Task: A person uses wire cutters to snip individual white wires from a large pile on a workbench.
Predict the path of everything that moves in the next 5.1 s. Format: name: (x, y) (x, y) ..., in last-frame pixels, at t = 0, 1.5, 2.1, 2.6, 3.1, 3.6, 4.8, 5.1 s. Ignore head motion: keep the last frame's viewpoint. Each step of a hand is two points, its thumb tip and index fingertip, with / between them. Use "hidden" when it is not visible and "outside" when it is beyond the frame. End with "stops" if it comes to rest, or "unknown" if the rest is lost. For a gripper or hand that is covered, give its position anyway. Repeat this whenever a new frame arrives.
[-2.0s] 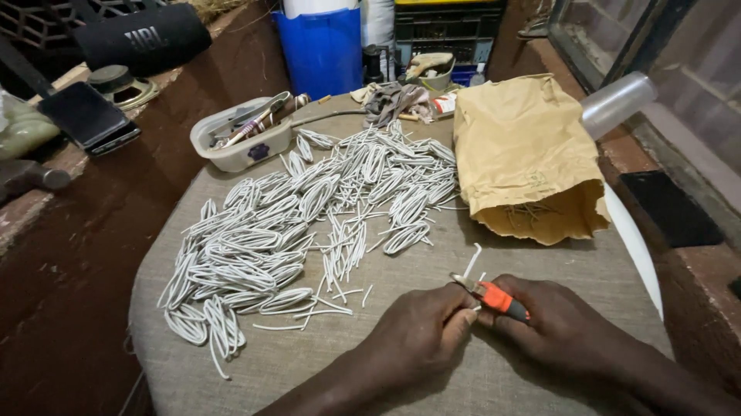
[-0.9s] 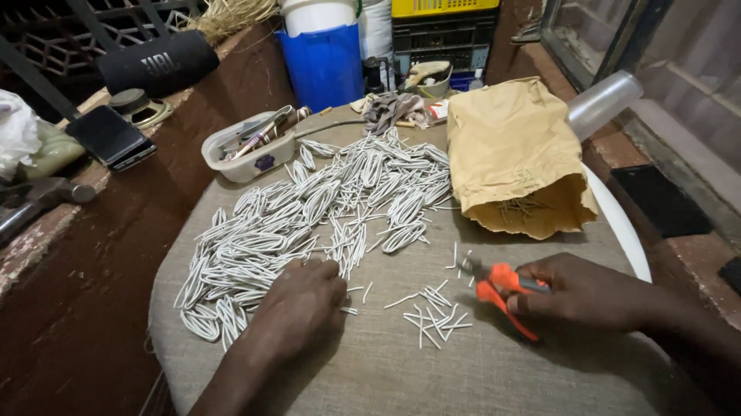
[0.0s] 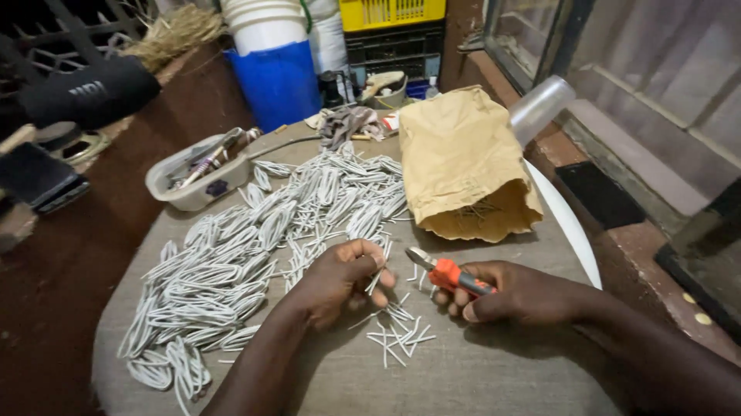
orange-handled wire cutters: (447, 274) (438, 281) (428, 270) (441, 273) (443, 278) (435, 308) (452, 286) (448, 288)
short white wire piece: (379, 273) (389, 254) (399, 253) (409, 256) (411, 257) (396, 275) (394, 278) (404, 268)
left hand: (382, 261)/(383, 259) (384, 267)/(388, 266) (397, 269)/(397, 262) (405, 272)/(405, 269) (405, 277)/(402, 280) (388, 279)/(402, 281) (394, 275)/(396, 275) (401, 284)/(398, 283)
right hand: (453, 315)/(449, 302) (468, 309)/(441, 297) (440, 304)/(421, 260) (418, 299)/(436, 257) (421, 298)/(457, 304) (444, 339)/(455, 338) (457, 318)/(453, 291) (454, 319)/(443, 289)

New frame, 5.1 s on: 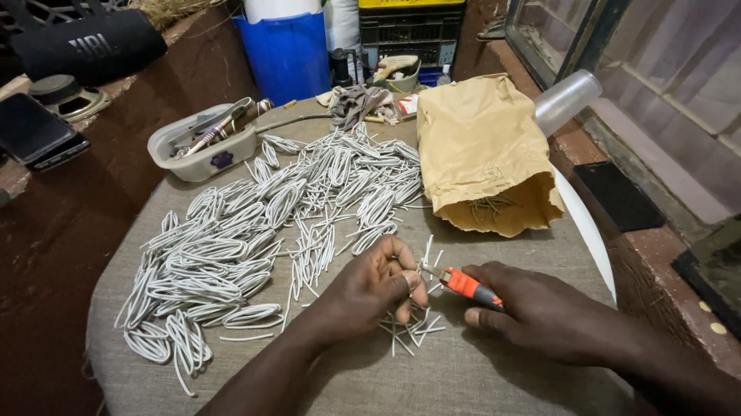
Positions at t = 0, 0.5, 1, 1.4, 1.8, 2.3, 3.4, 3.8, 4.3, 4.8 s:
orange-handled wire cutters: (462, 284) (462, 277) (462, 286) (461, 280) (465, 281) (468, 290) (465, 309) (462, 297) (467, 283) (464, 283)
short white wire piece: (424, 261) (424, 252) (435, 260) (435, 253) (441, 257) (430, 263) hidden hidden hidden hidden
short white wire piece: hidden hidden hidden hidden hidden hidden hidden hidden (418, 267) (437, 263)
left hand: (416, 277)/(413, 275) (400, 266)/(411, 261) (427, 283)/(422, 309) (424, 278)/(411, 297) (426, 278)/(421, 290) (426, 298)/(431, 315) (317, 267)/(303, 281) (312, 251)/(309, 267) (413, 287)/(415, 292) (425, 287)/(428, 293)
right hand: (468, 317)/(456, 285) (464, 308)/(476, 301) (465, 316)/(464, 304) (455, 307)/(454, 286) (442, 301)/(461, 298) (466, 320)/(451, 307) (484, 338)/(467, 321) (488, 321)/(454, 278) (491, 310)/(470, 285) (483, 304)/(466, 258)

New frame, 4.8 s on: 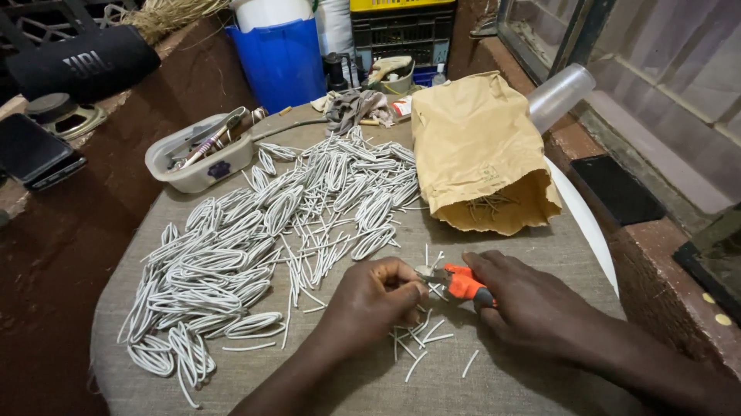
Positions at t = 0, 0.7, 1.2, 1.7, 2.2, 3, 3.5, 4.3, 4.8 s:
orange-handled wire cutters: (462, 283) (462, 284) (468, 286) (467, 307) (468, 287) (463, 281) (462, 284) (460, 287) (457, 293)
left hand: (421, 289)/(424, 295) (430, 287)/(434, 293) (422, 293)/(423, 314) (308, 270)/(315, 264) (356, 237)/(367, 247) (429, 281)/(428, 281) (425, 281)/(426, 285) (422, 284)/(413, 298) (409, 298)/(408, 331)
right hand: (482, 304)/(463, 257) (452, 302)/(448, 285) (459, 307)/(473, 310) (481, 336)/(483, 326) (490, 316)/(463, 265) (470, 306)/(451, 273) (436, 299)/(456, 289) (446, 303)/(466, 306) (469, 318)/(463, 304)

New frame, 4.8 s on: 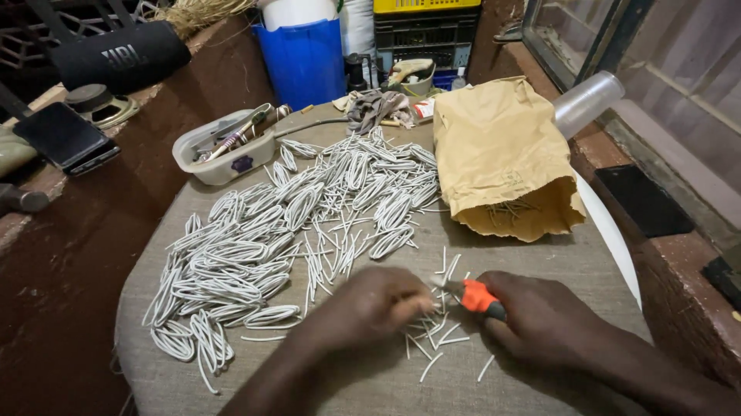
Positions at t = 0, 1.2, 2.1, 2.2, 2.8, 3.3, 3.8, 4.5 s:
orange-handled wire cutters: (476, 297) (485, 314) (485, 288) (484, 286) (475, 288) (476, 292) (482, 287) (480, 303)
short white wire piece: hidden (418, 248) (450, 261) (453, 261) (454, 259) (455, 264) (452, 267) hidden
left hand: (430, 299)/(428, 332) (413, 270)/(414, 280) (442, 286)/(442, 292) (443, 285)/(442, 290) (445, 282)/(441, 286) (447, 287)/(440, 299) (450, 290)/(449, 307) (347, 249)/(348, 258)
right hand: (487, 322)/(481, 308) (493, 331)/(496, 312) (492, 315)/(482, 270) (487, 307)/(484, 265) (466, 322)/(461, 278) (456, 301)/(478, 303) (472, 301)/(486, 293) (461, 319)/(472, 299)

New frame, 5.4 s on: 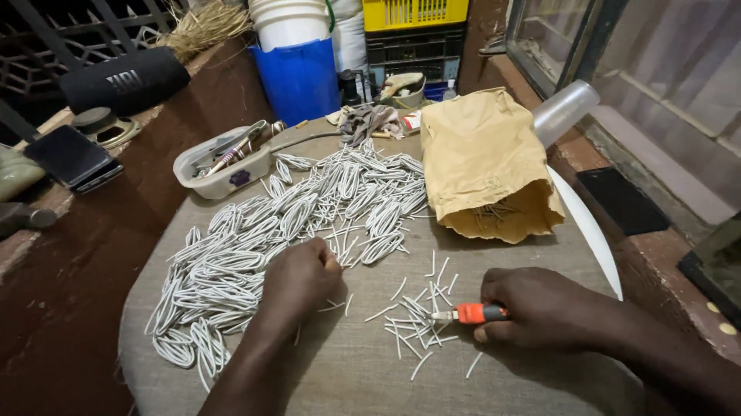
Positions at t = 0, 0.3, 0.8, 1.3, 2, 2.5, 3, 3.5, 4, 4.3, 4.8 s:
orange-handled wire cutters: (470, 313) (474, 315) (482, 304) (473, 280) (464, 281) (469, 289) (466, 307) (473, 314) (471, 301) (468, 297) (471, 294)
short white wire piece: hidden (364, 243) (431, 260) (440, 263) (433, 250) (441, 257) (437, 271) hidden hidden hidden hidden
long white wire piece: hidden hidden hidden hidden hidden hidden hidden hidden (366, 280) (376, 277) (430, 264)
left hand: (327, 265)/(330, 275) (356, 249)/(352, 259) (419, 283)/(420, 291) (432, 287)/(431, 288) (424, 277)/(427, 291) (428, 286)/(434, 296) (404, 292)/(417, 307) (328, 238)/(340, 254) (351, 249)/(354, 262) (361, 261)/(363, 272) (408, 278)/(416, 259)
right hand: (478, 338)/(497, 321) (483, 339)/(499, 327) (488, 323)/(508, 317) (468, 300)/(486, 300) (458, 309)/(466, 222) (475, 314)/(479, 299) (468, 336)/(453, 326) (489, 346)/(464, 329) (489, 333)/(463, 283) (477, 327)/(454, 282) (481, 327)/(471, 302)

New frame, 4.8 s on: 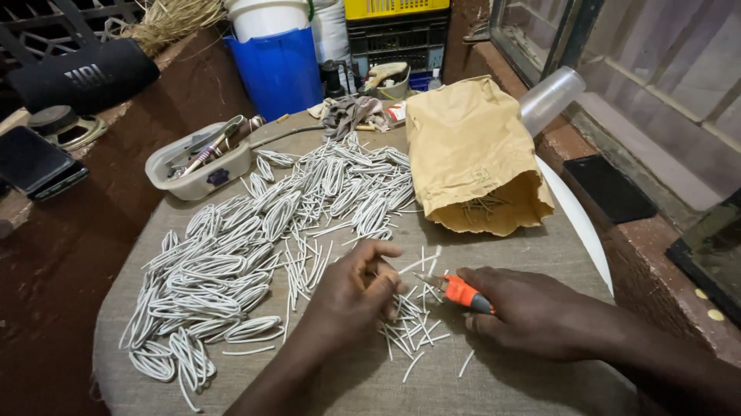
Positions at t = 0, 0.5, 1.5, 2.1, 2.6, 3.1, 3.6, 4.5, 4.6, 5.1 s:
orange-handled wire cutters: (460, 291) (461, 290) (455, 281) (450, 285) (451, 284) (453, 282) (453, 283) (457, 293) (461, 297) (465, 307)
short white wire piece: hidden hidden (431, 252) (429, 255) (429, 255) (431, 252) (430, 255) (431, 263) (407, 292) (389, 296)
left hand: (395, 278)/(403, 258) (358, 262)/(370, 250) (416, 279)/(419, 279) (412, 281)/(410, 284) (413, 280)/(409, 289) (417, 279)/(409, 286) (417, 282)/(410, 298) (418, 279)/(420, 302) (408, 280)/(418, 292) (380, 297)/(408, 281)
right hand: (471, 326)/(460, 300) (470, 323)/(460, 287) (453, 310)/(450, 280) (441, 303)/(453, 292) (435, 301)/(465, 307) (443, 309)/(455, 311) (441, 307)/(457, 308) (473, 326)/(459, 327) (472, 329)/(458, 327) (490, 339)/(492, 342)

